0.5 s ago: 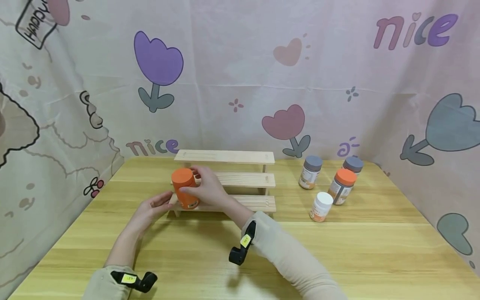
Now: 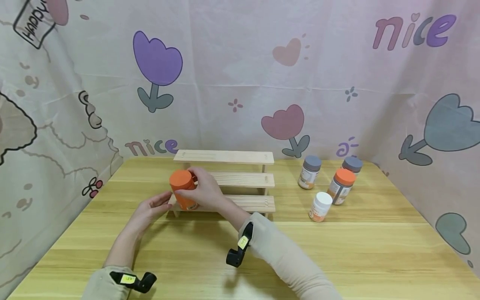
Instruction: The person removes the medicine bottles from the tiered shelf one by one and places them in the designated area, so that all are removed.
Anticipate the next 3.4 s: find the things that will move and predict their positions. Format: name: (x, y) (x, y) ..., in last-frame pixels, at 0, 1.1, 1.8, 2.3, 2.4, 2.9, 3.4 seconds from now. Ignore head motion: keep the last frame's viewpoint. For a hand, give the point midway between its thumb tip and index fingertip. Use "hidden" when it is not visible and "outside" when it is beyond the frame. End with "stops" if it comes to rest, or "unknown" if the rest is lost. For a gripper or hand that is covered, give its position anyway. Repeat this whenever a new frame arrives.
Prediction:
large orange medicine bottle: (184, 190) (228, 192) (272, 194) (310, 176) (321, 173) (362, 178) (375, 199)
right hand: (172, 185) (221, 183) (267, 185) (311, 166) (321, 163) (367, 168) (380, 189)

